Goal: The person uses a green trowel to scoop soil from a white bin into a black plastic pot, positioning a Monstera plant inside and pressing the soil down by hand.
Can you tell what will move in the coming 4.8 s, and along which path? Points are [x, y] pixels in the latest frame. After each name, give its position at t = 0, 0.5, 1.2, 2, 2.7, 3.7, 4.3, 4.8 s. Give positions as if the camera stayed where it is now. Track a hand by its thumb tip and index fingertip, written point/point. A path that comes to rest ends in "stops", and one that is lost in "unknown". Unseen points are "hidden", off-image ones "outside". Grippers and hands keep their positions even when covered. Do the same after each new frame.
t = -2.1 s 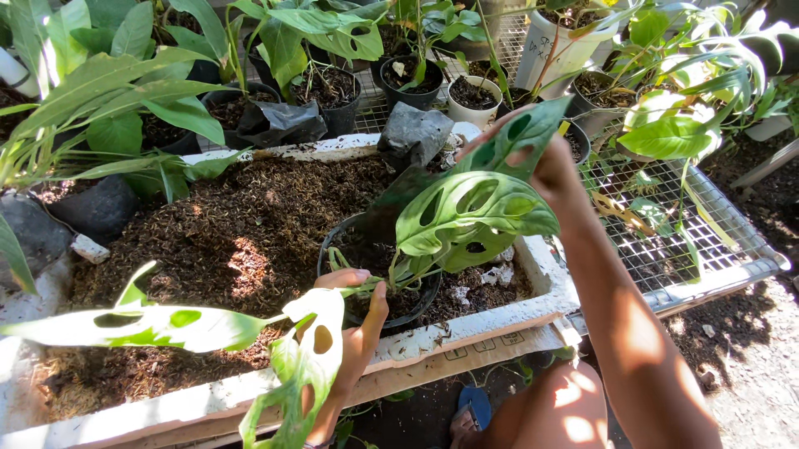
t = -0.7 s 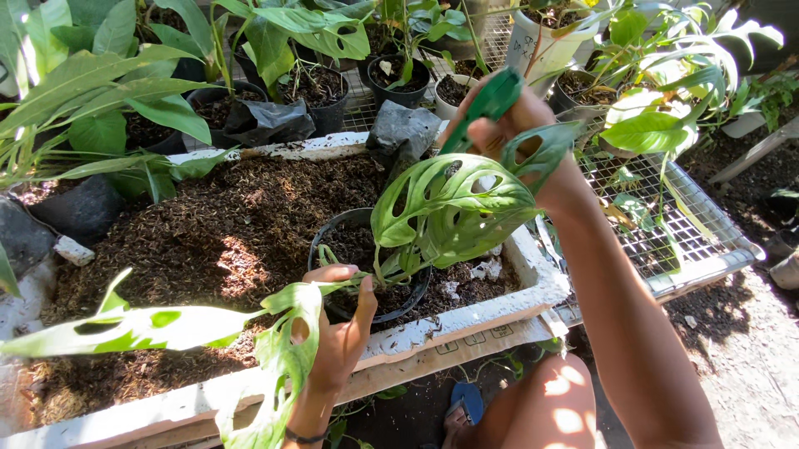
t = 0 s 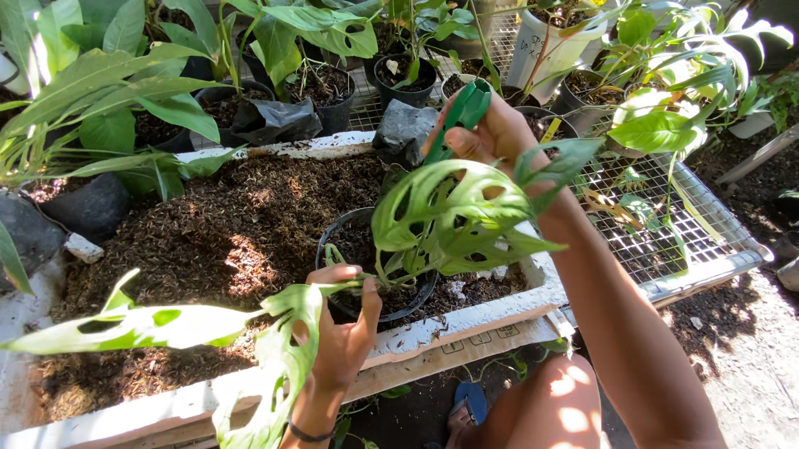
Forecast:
green trowel: [437, 150] [429, 142] [433, 155] [548, 148] [510, 295] [496, 294] [504, 313] [479, 308]
Monstera plant: [375, 274] [372, 273] [372, 280] [376, 264] [373, 252] [378, 253] [375, 252] [363, 252]
left hand: [371, 284]/[354, 271] [369, 284]/[354, 275] [370, 287]/[358, 280] [356, 271]/[340, 264] [357, 251]/[339, 246] [360, 251]/[342, 247] [359, 252]/[340, 246] [350, 244]/[337, 240]
right hand: [450, 120]/[445, 126] [464, 100]/[450, 105] [476, 116]/[461, 117] [597, 125]/[591, 116] [582, 305]/[589, 296] [543, 313]/[548, 307] [551, 330]/[573, 323] [599, 324]/[552, 327]

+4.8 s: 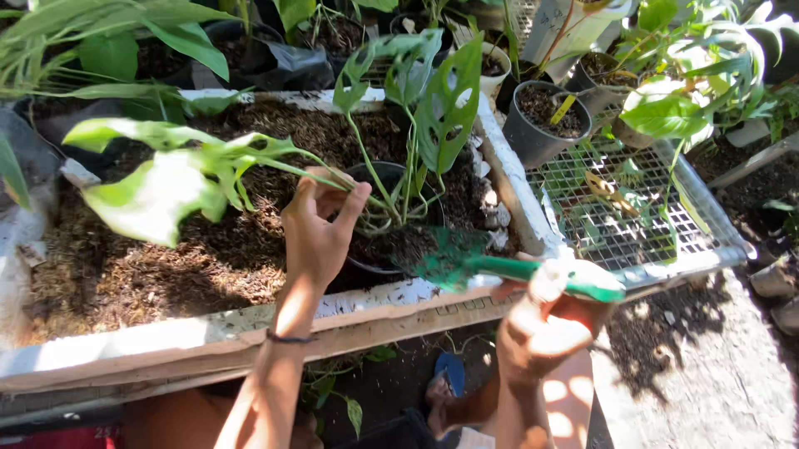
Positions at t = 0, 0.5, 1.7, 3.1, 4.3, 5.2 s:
green trowel: [489, 266] [472, 283] [504, 240] [503, 238] [507, 212] [487, 215]
Monstera plant: [381, 202] [382, 184] [362, 184] [386, 208] [391, 217] [391, 203]
left hand: [369, 191]/[355, 189] [374, 188]/[362, 181] [368, 186]/[361, 181] [380, 242]/[359, 204] [382, 238]/[375, 213] [382, 233]/[371, 219]
right hand: [604, 288]/[562, 284] [553, 293]/[542, 303] [580, 234]/[576, 241] [565, 255]/[570, 252] [576, 221]/[570, 215] [484, 226]/[515, 190]

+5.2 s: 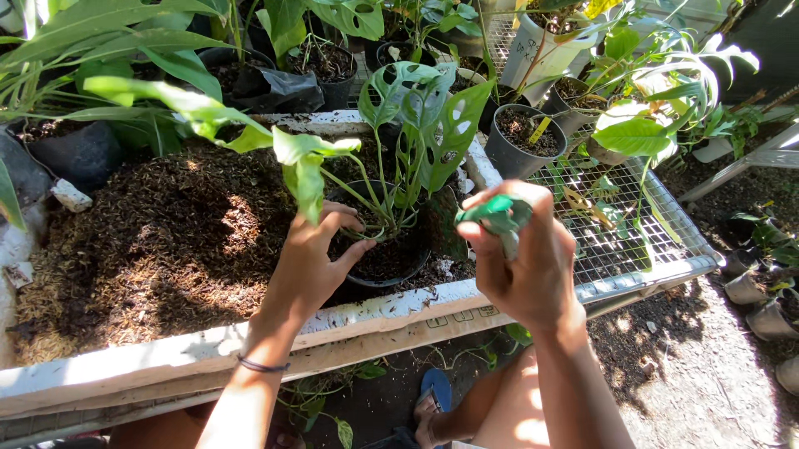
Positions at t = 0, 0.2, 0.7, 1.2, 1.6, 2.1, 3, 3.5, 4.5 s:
green trowel: [468, 218] [453, 196] [428, 167] [427, 157] [433, 158] [449, 176] [509, 201] [386, 249] [336, 197]
left hand: [369, 241]/[359, 228] [369, 244]/[357, 229] [370, 245]/[354, 229] [371, 245]/[355, 231] [371, 245]/[355, 231] [370, 246]/[355, 231] [359, 239]/[350, 222] [257, 216]/[278, 212] [267, 218]/[284, 219]
right hand: [465, 229]/[493, 195] [439, 197]/[460, 172] [408, 169]/[431, 150] [406, 155]/[431, 139] [420, 153]/[435, 147] [436, 163]/[467, 152] [533, 177]/[551, 174] [396, 269]/[413, 240] [308, 206]/[335, 168]

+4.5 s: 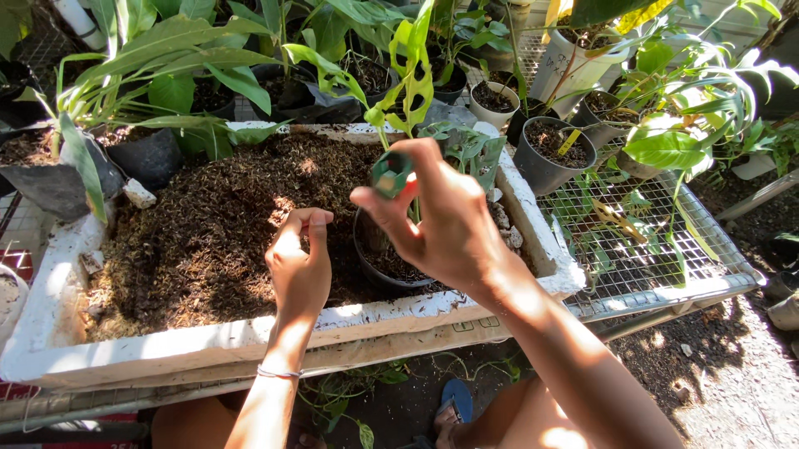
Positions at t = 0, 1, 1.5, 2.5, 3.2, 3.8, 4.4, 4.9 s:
green trowel: [387, 193] [573, 281] [491, 307] [491, 285] [458, 282] [519, 278] [471, 210] [509, 224]
Monstera plant: [406, 187] [406, 187] [448, 211] [438, 213] [434, 209] [441, 220] [439, 218] [452, 229]
left hand: [315, 215]/[329, 217] [424, 213]/[399, 181] [421, 200]/[409, 197] [382, 220]/[375, 218] [384, 210]/[377, 210] [381, 218]/[373, 215] [383, 220]/[374, 220] [407, 243]/[378, 237]
right hand: [363, 201]/[387, 168] [654, 312]/[682, 299] [572, 320]/[523, 325] [557, 294]/[550, 298] [510, 306]/[518, 310] [595, 299]/[589, 303] [531, 194]/[521, 197] [579, 222]/[568, 218]

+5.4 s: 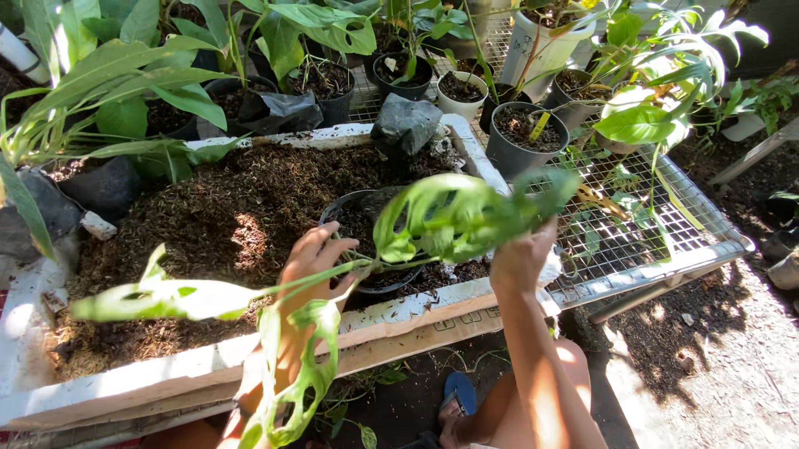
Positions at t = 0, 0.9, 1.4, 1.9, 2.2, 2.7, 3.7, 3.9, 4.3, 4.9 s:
green trowel: [458, 210] [429, 195] [445, 193] [490, 178] [511, 199] [503, 228] [476, 184] [490, 189] [484, 203] [424, 206]
Monstera plant: [371, 259] [368, 276] [367, 272] [373, 237] [376, 221] [377, 225] stops
left hand: [362, 273]/[352, 245] [353, 269]/[336, 262] [361, 298]/[349, 260] [374, 243]/[364, 241] [370, 218]/[357, 217] [368, 220]/[352, 219] stops
right hand: [536, 199]/[526, 194] [490, 163]/[484, 160] [507, 162]/[504, 162] [554, 163]/[552, 164] [570, 188]/[574, 186] [527, 237]/[534, 235] [491, 193]/[498, 186] [513, 183]/[520, 181] [507, 214]/[513, 214] [446, 219]/[448, 216]

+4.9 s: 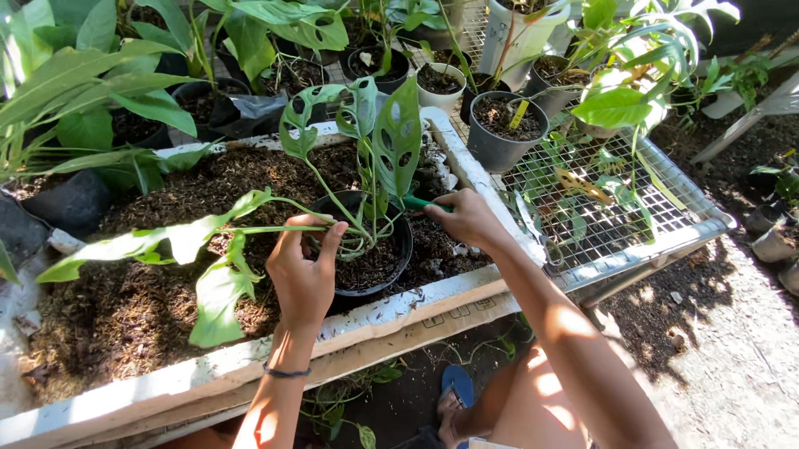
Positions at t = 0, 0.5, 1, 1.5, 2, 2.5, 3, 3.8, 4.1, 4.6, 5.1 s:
green trowel: [406, 201] [470, 204] [441, 199] [432, 196] [396, 199] [406, 188] [425, 181] [400, 154] [381, 175] [390, 162] [394, 179]
Monstera plant: [356, 227] [352, 223] [350, 230] [352, 239] [353, 252] [361, 255] [352, 250] [346, 248] stops
left hand: [342, 223]/[330, 223] [339, 221]/[326, 222] [341, 229]/[332, 231] [341, 244]/[333, 241] [349, 265]/[340, 265] [314, 284]/[334, 260] [347, 267]/[337, 257] [335, 257]/[330, 251] stops
right hand: [428, 212]/[431, 210] [503, 213]/[501, 220] [479, 211]/[473, 207] [467, 209]/[461, 194] [478, 201]/[463, 188] [482, 188]/[486, 180] [466, 188]/[469, 177] [416, 159]/[412, 150] [424, 172]/[418, 167] [446, 181]/[434, 177] [453, 189]/[442, 178]

